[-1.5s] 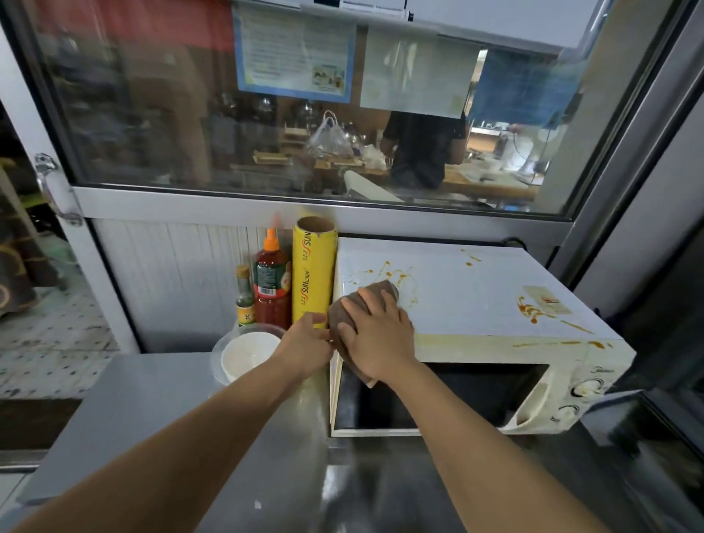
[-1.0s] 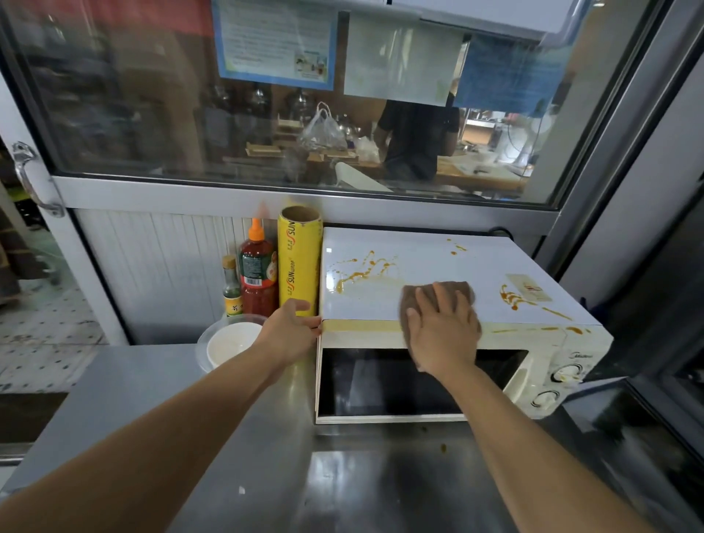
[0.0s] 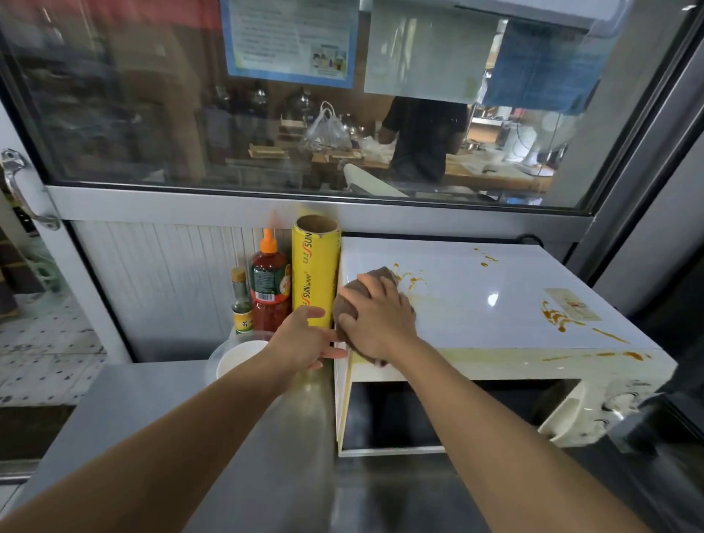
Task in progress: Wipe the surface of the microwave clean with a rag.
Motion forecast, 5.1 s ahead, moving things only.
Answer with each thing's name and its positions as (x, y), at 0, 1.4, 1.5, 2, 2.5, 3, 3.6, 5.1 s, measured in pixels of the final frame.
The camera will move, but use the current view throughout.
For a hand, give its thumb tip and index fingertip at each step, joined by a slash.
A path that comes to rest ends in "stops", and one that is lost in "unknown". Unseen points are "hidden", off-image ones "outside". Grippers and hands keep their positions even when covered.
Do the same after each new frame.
brown cleaning rag: (366, 306) (366, 280) (366, 269) (365, 249) (379, 267) (438, 254) (461, 283) (501, 296)
left hand: (328, 338)/(328, 313) (333, 298)/(322, 282) (336, 290)/(322, 276) (332, 286)/(327, 271) (347, 281)/(334, 266) (344, 282)/(344, 264) (351, 293)/(357, 278) (402, 288)/(415, 272)
right hand: (344, 312)/(340, 290) (342, 289)/(346, 265) (343, 275)/(348, 254) (345, 242)/(348, 234) (361, 266)/(361, 249) (425, 246)/(424, 238) (444, 277)/(442, 263) (484, 290)/(481, 274)

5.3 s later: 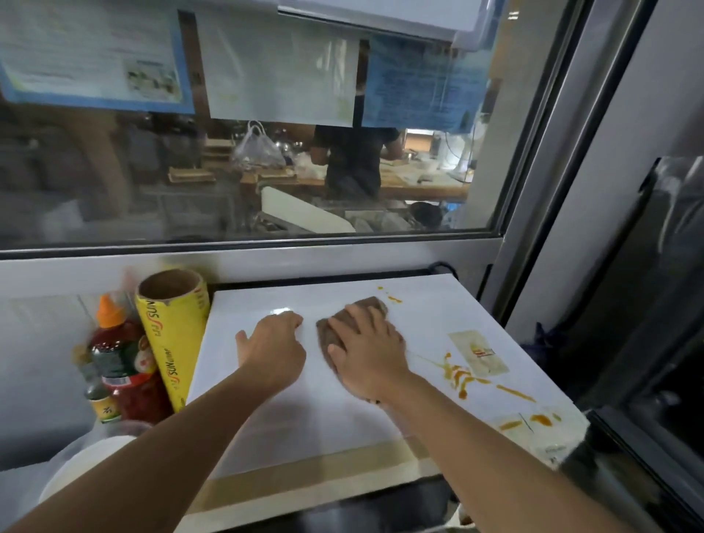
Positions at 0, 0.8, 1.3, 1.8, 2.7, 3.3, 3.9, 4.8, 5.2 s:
brown cleaning rag: (356, 336) (357, 293) (383, 295) (453, 295) (396, 329) (438, 370) (492, 409) (414, 451) (396, 453)
left hand: (286, 335)/(297, 309) (299, 315)/(307, 295) (308, 315)/(312, 295) (339, 323)/(351, 301) (328, 365)/(341, 334) (341, 390)/(356, 363) (332, 417)/(355, 387) (240, 456)/(267, 416) (184, 489)/(216, 436)
right hand: (332, 342)/(329, 318) (334, 290)/(335, 278) (365, 292)/(362, 277) (443, 286)/(445, 274) (378, 331)/(370, 313) (413, 372)/(410, 340) (464, 401)/(464, 368) (385, 468)/(391, 414) (360, 482)/(371, 431)

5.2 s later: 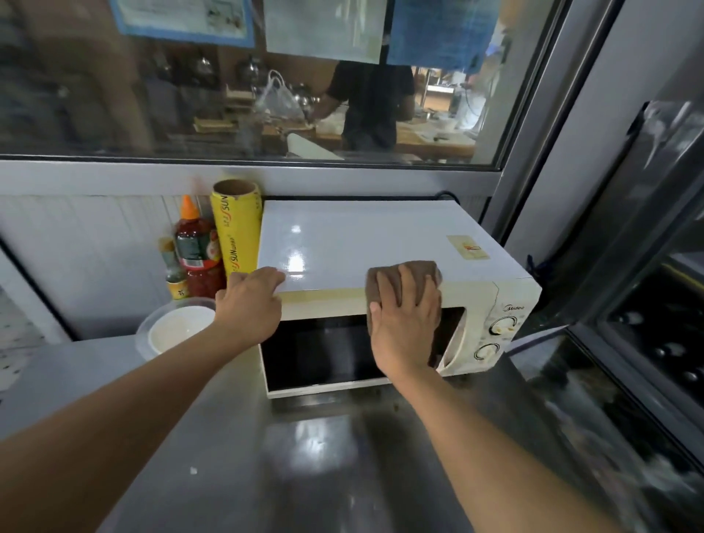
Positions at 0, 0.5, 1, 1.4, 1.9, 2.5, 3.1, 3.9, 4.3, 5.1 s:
brown cleaning rag: (401, 292) (370, 294) (347, 293) (300, 293) (384, 287) (482, 287) (521, 293) (514, 291) (497, 267) (452, 216)
left hand: (267, 294)/(283, 273) (239, 311)/(259, 281) (239, 309)/(255, 276) (241, 312)/(257, 277) (306, 302)/(312, 278) (390, 293)/(403, 274) (446, 287)/(451, 267) (453, 287)/(454, 266) (460, 249)/(459, 239) (449, 232)/(448, 215)
right hand: (376, 308)/(385, 280) (345, 311)/(351, 282) (324, 314)/(328, 279) (276, 321)/(283, 285) (357, 308)/(366, 280) (455, 298)/(463, 274) (513, 286)/(521, 266) (506, 277)/(509, 259) (489, 252)/(484, 235) (448, 207)/(445, 196)

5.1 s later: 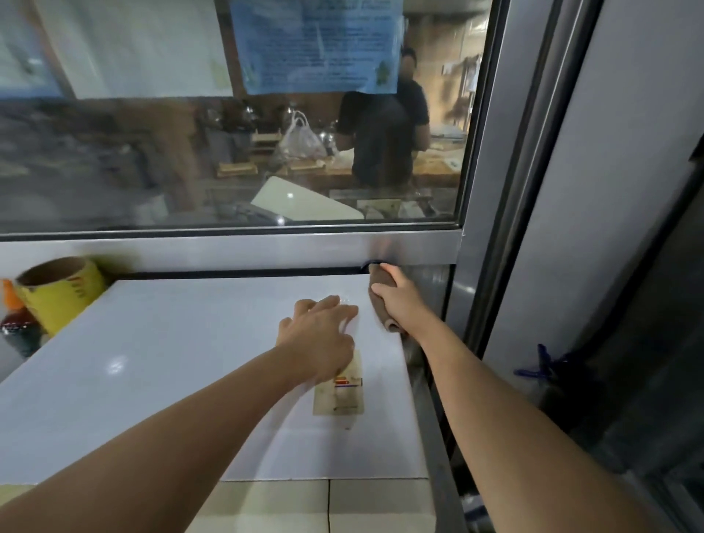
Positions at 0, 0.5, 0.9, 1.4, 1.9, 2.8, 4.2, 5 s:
brown cleaning rag: (383, 296) (395, 327) (404, 387) (412, 522) (398, 525) outside outside (317, 531)
left hand: (343, 337)/(356, 303) (346, 339)/(360, 324) (351, 422)/(369, 380) (289, 519)/(342, 454) outside/(332, 456) (291, 527)/(327, 470) outside/(265, 479) outside/(238, 461)
right hand: (372, 284)/(376, 265) (384, 316)/(395, 294) (388, 374)/(402, 333) (421, 476)/(423, 433) (421, 504)/(437, 442) outside/(416, 504) outside/(389, 499) outside/(272, 525)

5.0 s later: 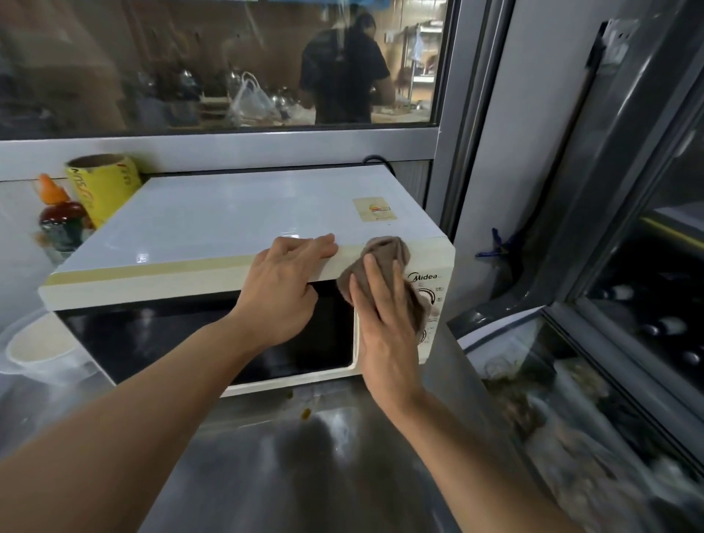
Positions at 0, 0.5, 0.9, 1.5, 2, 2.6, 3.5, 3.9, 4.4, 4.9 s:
brown cleaning rag: (381, 277) (376, 302) (369, 329) (363, 313) (353, 336) (350, 354) (350, 352) (356, 367) (362, 333) (394, 276)
left hand: (300, 283)/(330, 229) (300, 285)/(330, 230) (298, 284)/(329, 233) (301, 289)/(329, 236) (302, 291)/(329, 236) (303, 289)/(330, 240) (304, 294)/(328, 248) (305, 292)/(330, 243) (310, 287)/(332, 238) (319, 285)/(350, 239)
right hand: (365, 314)/(352, 274) (385, 342)/(353, 302) (375, 366)/(354, 328) (355, 313)/(369, 293) (357, 329)/(369, 313) (353, 353)/(369, 338) (357, 343)/(374, 338) (366, 370)/(376, 348) (377, 344)/(378, 322) (398, 284)/(398, 261)

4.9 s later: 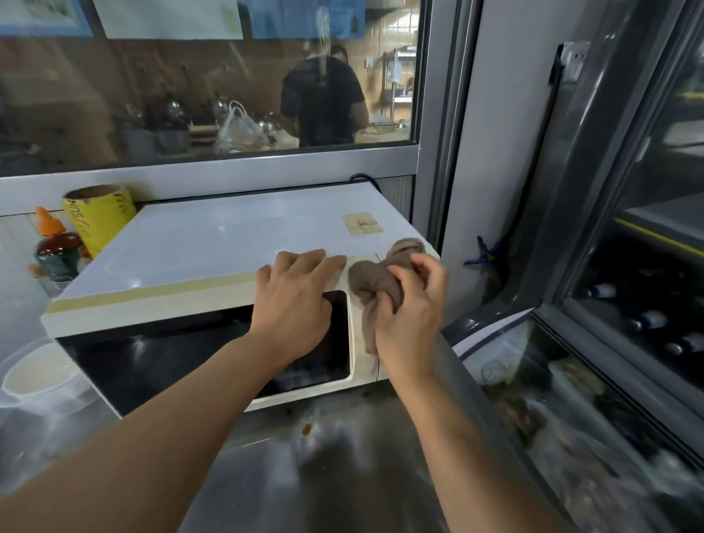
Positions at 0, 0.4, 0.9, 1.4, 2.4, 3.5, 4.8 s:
brown cleaning rag: (384, 286) (412, 308) (394, 318) (394, 333) (433, 308) (406, 345) (381, 363)
left hand: (313, 298)/(340, 253) (315, 300)/(336, 260) (316, 303)/(336, 261) (318, 304)/(337, 262) (319, 303)/(333, 261) (329, 295)/(334, 260) (328, 299)/(334, 262)
right hand: (388, 293)/(387, 271) (427, 301)/(431, 286) (391, 328)/(385, 327) (395, 339)/(385, 338) (444, 311)/(432, 297) (413, 349)/(405, 335) (389, 374)/(382, 356)

